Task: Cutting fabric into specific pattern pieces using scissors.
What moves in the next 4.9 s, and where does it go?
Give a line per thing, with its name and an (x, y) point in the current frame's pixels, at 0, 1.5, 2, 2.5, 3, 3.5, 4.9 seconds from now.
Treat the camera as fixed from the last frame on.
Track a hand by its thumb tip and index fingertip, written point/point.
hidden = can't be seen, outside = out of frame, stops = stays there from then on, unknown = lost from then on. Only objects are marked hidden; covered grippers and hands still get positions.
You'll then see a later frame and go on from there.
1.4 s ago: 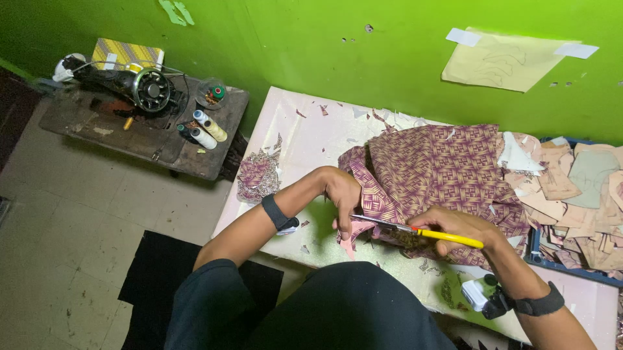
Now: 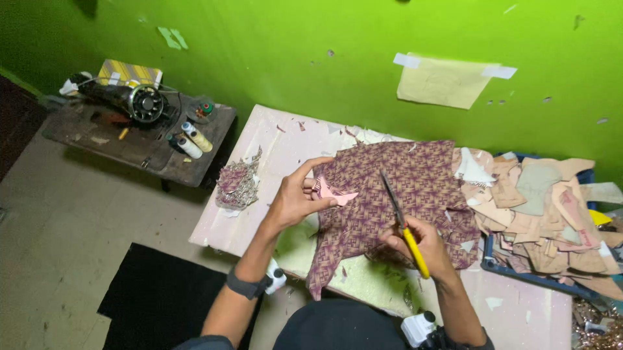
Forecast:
scissors with yellow and red handles: (404, 227) (521, 202) (527, 204) (520, 203) (506, 242) (499, 242) (500, 241)
pink pattern template: (336, 196) (494, 221) (472, 198) (470, 197) (477, 188) (476, 196) (479, 201)
small purple patterned fabric piece: (331, 191) (489, 216) (469, 191) (468, 188) (476, 182) (476, 188) (477, 192)
left hand: (333, 203)/(332, 159) (490, 233)/(482, 217) (481, 206)/(474, 194) (487, 207)/(478, 198) (491, 194)/(482, 184) (491, 201)/(482, 194) (495, 212)/(487, 204)
right hand: (386, 242)/(389, 237) (498, 205)/(502, 195) (494, 213)/(509, 215) (492, 211)/(508, 209) (503, 252)/(491, 249) (496, 248)/(483, 248) (500, 254)/(486, 252)

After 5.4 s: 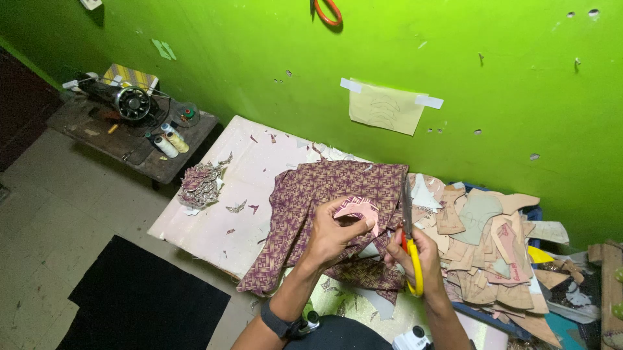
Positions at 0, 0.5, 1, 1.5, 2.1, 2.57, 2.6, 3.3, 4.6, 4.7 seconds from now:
scissors with yellow and red handles: (409, 235) (415, 225) (391, 257) (388, 257) (388, 257) (387, 254) (387, 254) (388, 249) (393, 246) (390, 251)
pink pattern template: (361, 209) (369, 218) (363, 209) (364, 212) (363, 211) (364, 212) (364, 212) (368, 213) (347, 207) (346, 206)
small purple patterned fabric piece: (360, 201) (369, 210) (361, 200) (363, 203) (361, 202) (362, 202) (362, 202) (365, 204) (349, 198) (348, 197)
left hand: (371, 221)/(369, 213) (372, 226)/(372, 219) (365, 215)/(366, 209) (366, 220)/(367, 209) (365, 221)/(365, 210) (366, 219)/(368, 211) (367, 218)/(369, 211) (370, 220)/(372, 213) (348, 209)/(348, 205) (347, 207)/(347, 203)
right hand: (388, 245)/(392, 248) (385, 233)/(394, 231) (386, 265)/(382, 265) (389, 265)/(379, 271) (384, 267)/(388, 270) (383, 264)/(386, 270) (383, 264)/(385, 270) (384, 260)/(379, 266) (383, 267)/(393, 261) (384, 263)/(383, 261)

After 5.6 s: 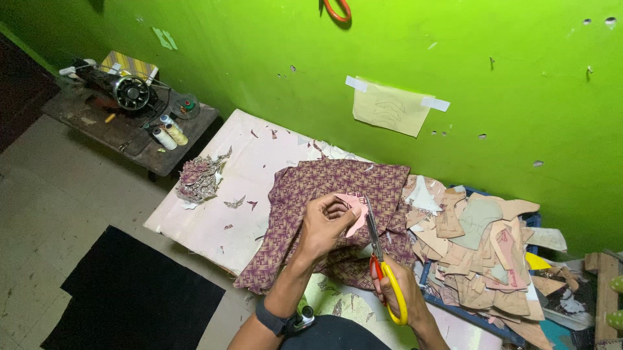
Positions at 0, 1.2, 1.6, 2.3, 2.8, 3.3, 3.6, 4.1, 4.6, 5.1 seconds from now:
scissors with yellow and red handles: (379, 257) (392, 267) (392, 267) (391, 265) (388, 260) (389, 260) (390, 263) (391, 264) (389, 263) (400, 253)
pink pattern template: (357, 209) (359, 215) (361, 214) (369, 219) stops
small purple patterned fabric piece: (359, 200) (362, 209) (364, 208) (371, 212) (371, 209) (368, 211) stops
left hand: (358, 212)/(356, 207) (360, 224)/(352, 213) (361, 217)/(355, 216) (368, 220)/(367, 216) (370, 220)/(364, 221) (366, 221)/(363, 216) (367, 222)/(365, 218) (367, 226)/(365, 221) stops
right hand: (386, 280)/(377, 280) (395, 291)/(400, 281) (388, 294)/(394, 275) (391, 287)/(390, 278) (386, 282)/(386, 277) (386, 281)/(389, 278) (392, 289)/(388, 278) (396, 291)/(389, 279) (391, 290)/(388, 280) (391, 270)/(388, 274)

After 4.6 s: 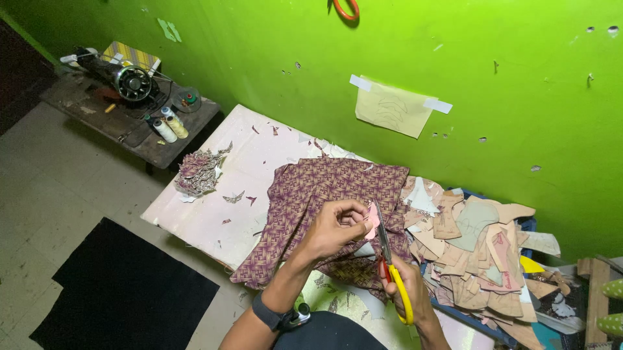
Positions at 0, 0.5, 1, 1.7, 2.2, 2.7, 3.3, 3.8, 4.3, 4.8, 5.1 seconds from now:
scissors with yellow and red handles: (388, 261) (399, 251) (426, 223) (424, 228) (402, 262) (403, 258) (422, 246) (411, 240) (351, 220) (259, 183) (240, 169)
pink pattern template: (372, 220) (371, 219) (366, 231) (371, 216) (364, 214) (365, 221) (368, 227) (352, 239) (302, 234) (224, 198) (208, 181)
small purple patterned fabric piece: (372, 210) (372, 211) (372, 231) (374, 209) (369, 211) (370, 219) (367, 223) (335, 223) (276, 214) (223, 193) (211, 181)
left hand: (370, 225)/(368, 220) (369, 225)/(368, 221) (367, 234)/(368, 209) (368, 222)/(366, 207) (361, 220)/(362, 200) (361, 219)/(366, 207) (357, 230)/(357, 211) (336, 238)/(332, 231) (275, 219)/(272, 218) (222, 199)/(218, 202) (215, 185)/(212, 184)
right hand: (389, 287)/(386, 277) (390, 267)/(387, 271) (383, 237)/(398, 231) (385, 241)/(400, 239) (400, 285)/(392, 272) (397, 275)/(390, 270) (385, 250)/(399, 248) (371, 244)/(382, 241) (320, 233)/(329, 227) (239, 198)/(245, 196) (221, 181)/(227, 180)

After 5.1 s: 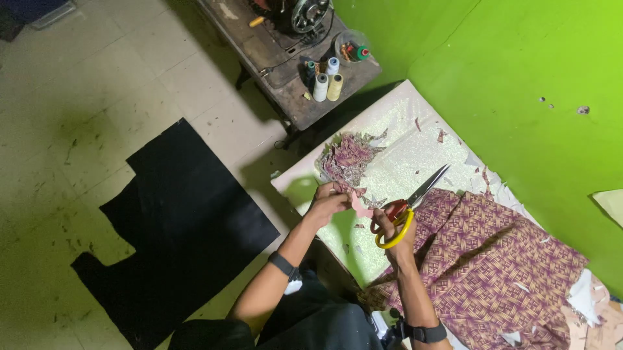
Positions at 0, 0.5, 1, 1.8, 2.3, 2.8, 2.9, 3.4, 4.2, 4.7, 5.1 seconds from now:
scissors with yellow and red handles: (409, 205) (413, 201) (431, 230) (532, 349) outside outside outside (532, 324) (527, 293) (524, 286) (524, 282)
pink pattern template: (360, 207) (367, 204) (386, 228) (468, 327) outside (486, 346) (490, 336) (470, 302) (466, 281) (465, 276) (466, 274)
large purple patterned fabric: (482, 272) (482, 272) (482, 272) (482, 272) (484, 260) (577, 302) (557, 276) (497, 246) (480, 240) (470, 235) (466, 235)
small purple patterned fabric piece: (344, 190) (330, 160) hidden hidden hidden hidden hidden hidden hidden hidden hidden
left hand: (348, 196)/(344, 193) (336, 166)/(320, 157) (380, 225)/(380, 226) (385, 255)/(380, 261) (395, 270)/(391, 262) (459, 200)/(446, 214) (444, 169)/(424, 181) (374, 163)/(400, 171) (400, 212)/(399, 218) (394, 239)/(383, 225) (377, 232)/(375, 230)
right hand: (379, 212)/(386, 212) (385, 208)/(390, 208) (402, 233)/(411, 238) (488, 342)/(500, 343) outside outside outside (490, 319)/(502, 320) (488, 290)/(498, 290) (485, 287)/(494, 286) (486, 285)/(496, 283)

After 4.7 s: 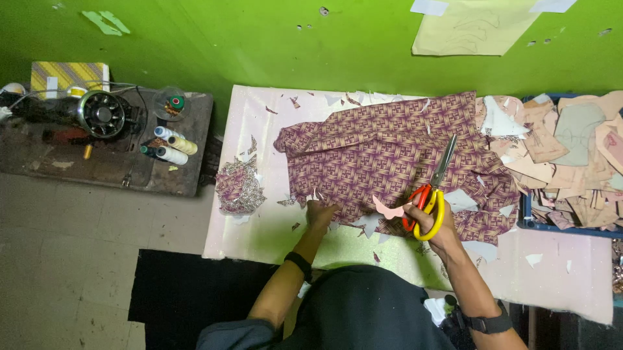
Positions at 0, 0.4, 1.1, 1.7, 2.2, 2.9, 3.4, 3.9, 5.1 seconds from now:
scissors with yellow and red handles: (434, 187) (432, 184) (433, 180) (458, 177) (448, 169) (445, 170) (437, 172) (443, 171) (445, 173)
pink pattern template: (387, 209) (386, 207) (385, 204) (398, 192) (391, 185) (387, 183) (383, 187) (388, 184) (384, 188)
large purple patterned fabric: (391, 163) (396, 162) (402, 160) (409, 153) (413, 152) (413, 150) (414, 150) (411, 150) (420, 152)
left hand: (339, 207)/(326, 200) (330, 206)/(329, 206) (351, 187)/(349, 188) (365, 183)/(371, 177) (370, 184)/(370, 172) (375, 195)/(364, 170) (373, 195)/(374, 177) (351, 181)/(347, 180) (379, 202)/(383, 188)
right hand: (406, 208)/(414, 202) (406, 206)/(413, 199) (405, 201)/(412, 195) (422, 194)/(433, 187) (413, 186)/(422, 181) (408, 186)/(418, 182) (405, 188)/(413, 184) (408, 186)/(417, 182) (408, 190)/(419, 185)

